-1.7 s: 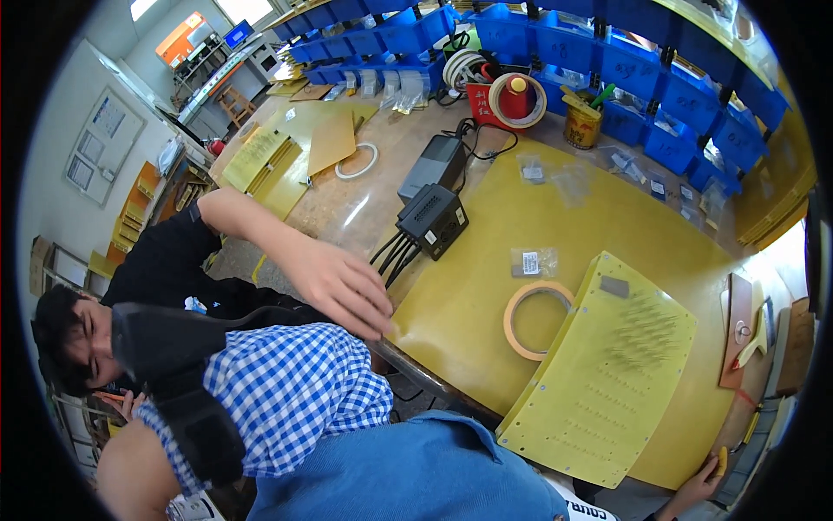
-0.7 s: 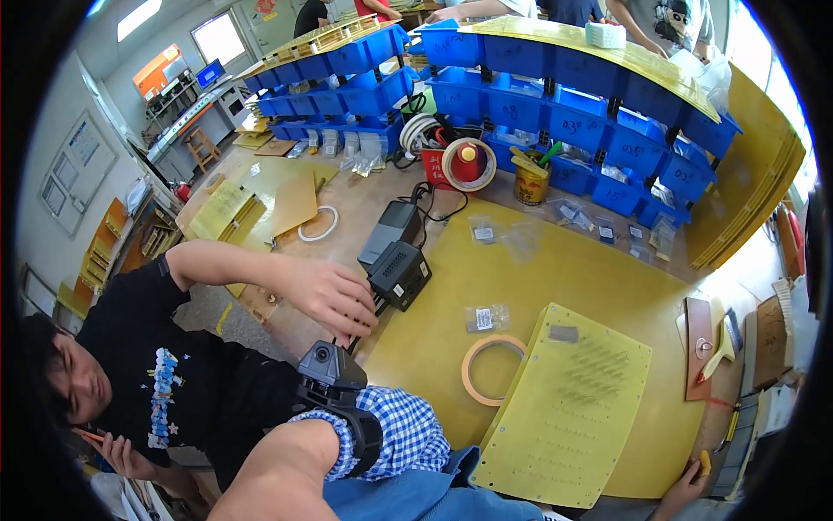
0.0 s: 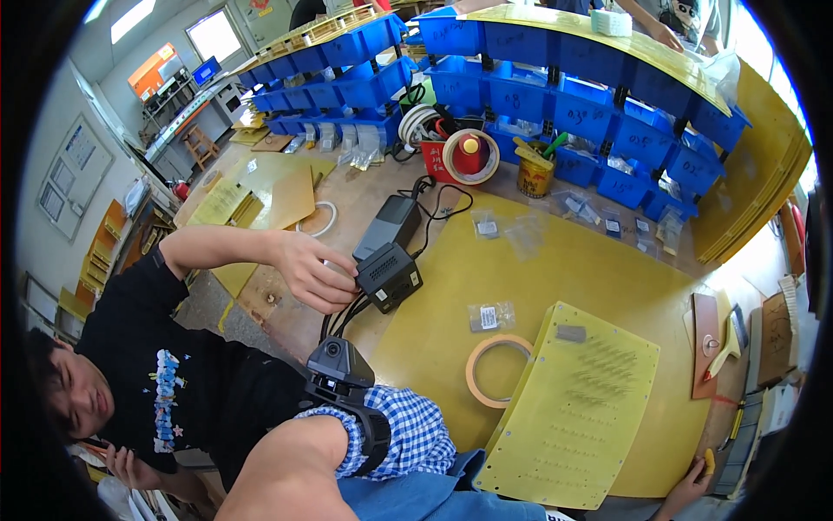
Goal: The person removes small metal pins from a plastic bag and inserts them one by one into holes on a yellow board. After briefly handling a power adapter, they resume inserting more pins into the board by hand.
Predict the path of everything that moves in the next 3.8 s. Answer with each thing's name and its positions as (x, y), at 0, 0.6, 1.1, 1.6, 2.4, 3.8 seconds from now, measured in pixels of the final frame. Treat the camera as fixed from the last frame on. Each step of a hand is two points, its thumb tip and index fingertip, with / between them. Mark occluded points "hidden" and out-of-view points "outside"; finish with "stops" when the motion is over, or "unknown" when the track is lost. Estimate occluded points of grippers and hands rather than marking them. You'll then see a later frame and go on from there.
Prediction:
left hand: (333, 297)/(346, 302) (378, 297)/(422, 264) (394, 266)/(427, 224) (373, 313)/(410, 288) unknown
right hand: (704, 460)/(708, 452) (704, 460)/(709, 451) (703, 462)/(707, 454) (704, 461)/(708, 453) (704, 461)/(708, 453) (767, 389)/(771, 375)

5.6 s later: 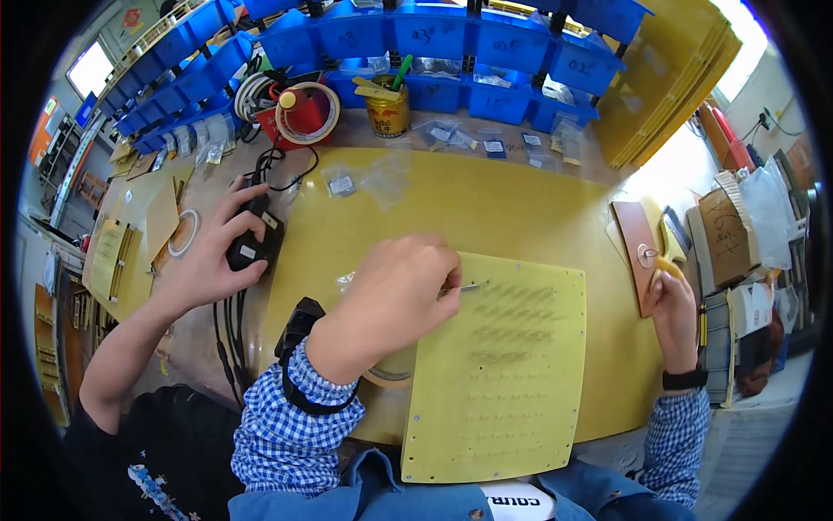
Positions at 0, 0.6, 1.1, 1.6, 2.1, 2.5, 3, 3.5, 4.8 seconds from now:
bunch of thin metal pins: (465, 288) (456, 294) (457, 290) (447, 290) (445, 293) (431, 298) (424, 296) (427, 283) (431, 260)
left hand: (450, 289)/(445, 282) (430, 296)/(424, 293) (430, 297)/(425, 292) (425, 297)/(422, 293) (429, 297)/(425, 294) (399, 285)/(397, 275) (419, 294)/(399, 291) (418, 290)/(407, 287) (416, 269)/(413, 273)
right hand: (668, 273)/(661, 261) (632, 270)/(622, 254) (523, 242)/(505, 217) (469, 279)/(462, 257) (465, 287)/(459, 268) (464, 285)/(457, 274) (439, 287)/(443, 275) (438, 278)/(440, 263) (453, 265)/(463, 245)

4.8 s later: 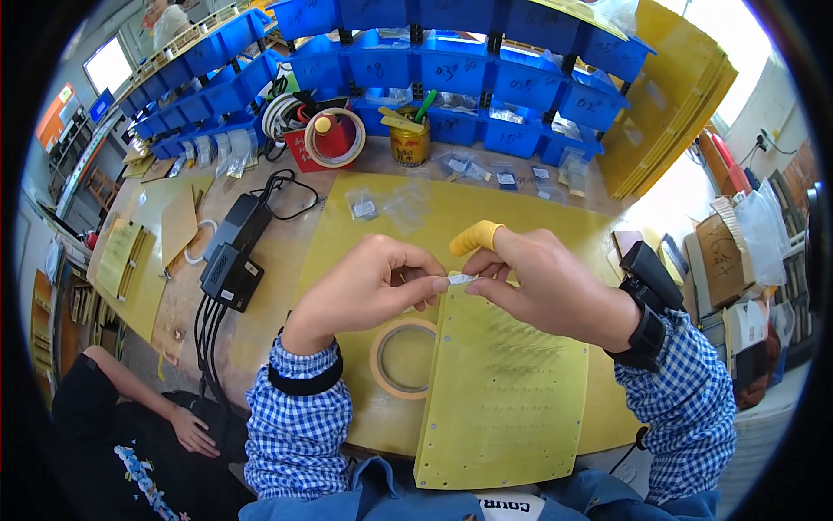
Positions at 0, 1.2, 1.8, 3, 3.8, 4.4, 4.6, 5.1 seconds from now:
bunch of thin metal pins: (458, 279) (471, 261) (430, 243) (426, 248) (420, 247) (434, 258) (475, 272) (513, 311)
left hand: (442, 287)/(438, 291) (472, 275)/(477, 276) (427, 255)/(429, 256) (421, 262)/(421, 263) (416, 259)/(416, 264) (436, 272)/(443, 268) (471, 287)/(480, 280) (513, 323)/(524, 316)
right hand: (475, 285)/(485, 267) (497, 278)/(487, 245) (481, 312)/(472, 281) (477, 302)/(449, 244) (454, 285)/(425, 254) (596, 294)/(598, 266) (598, 335)/(604, 324) (619, 327)/(630, 316)

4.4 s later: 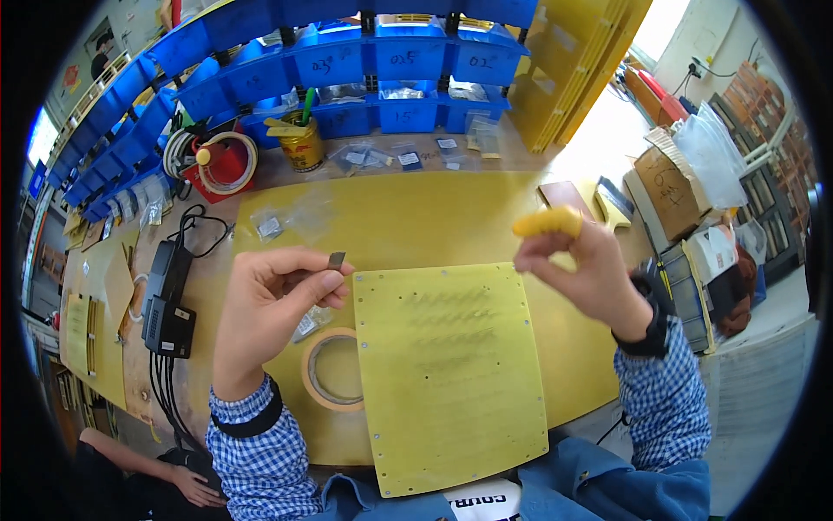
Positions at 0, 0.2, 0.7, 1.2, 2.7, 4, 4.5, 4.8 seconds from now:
bunch of thin metal pins: (336, 262) (377, 268) (421, 303) (421, 314) (496, 372) (495, 366) (498, 374) (490, 364)
left hand: (340, 275)/(348, 269) (375, 284)/(385, 275) (424, 316)/(435, 305) (432, 332)/(443, 313) (200, 279)/(202, 234) (163, 296)/(162, 254) (153, 304)/(159, 248) (147, 305)/(156, 249)
right hand: (525, 262)/(521, 231) (543, 303)/(547, 290) (557, 294)/(567, 281) (471, 323)/(473, 311) (519, 390)/(510, 382) stops

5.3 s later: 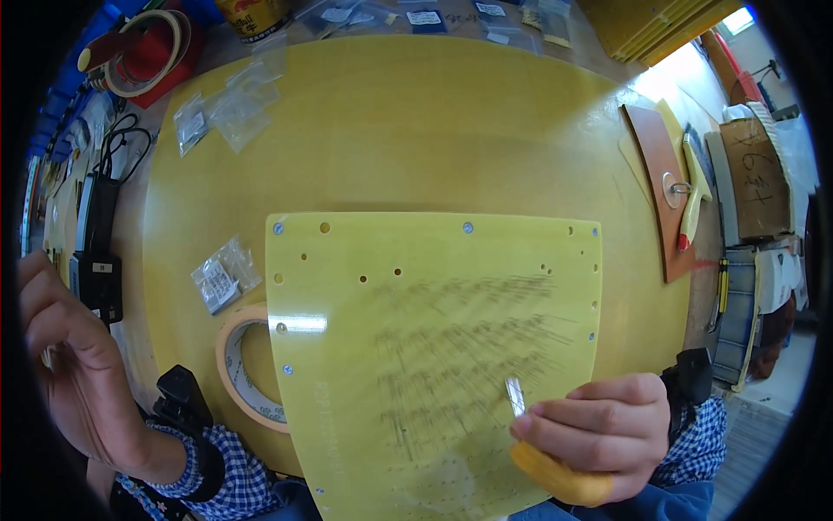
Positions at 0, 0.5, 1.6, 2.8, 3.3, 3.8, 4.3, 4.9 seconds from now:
bunch of thin metal pins: (515, 396) (523, 394) (511, 392) (516, 401) (511, 435) (514, 401) (508, 423) (509, 405)
right hand: (539, 454)/(533, 455) (538, 442)/(535, 450) (519, 445)/(520, 453) (536, 446)/(533, 455) (535, 469)/(535, 467) (531, 457)/(519, 461) (530, 465)/(521, 473) (530, 458)/(520, 460)

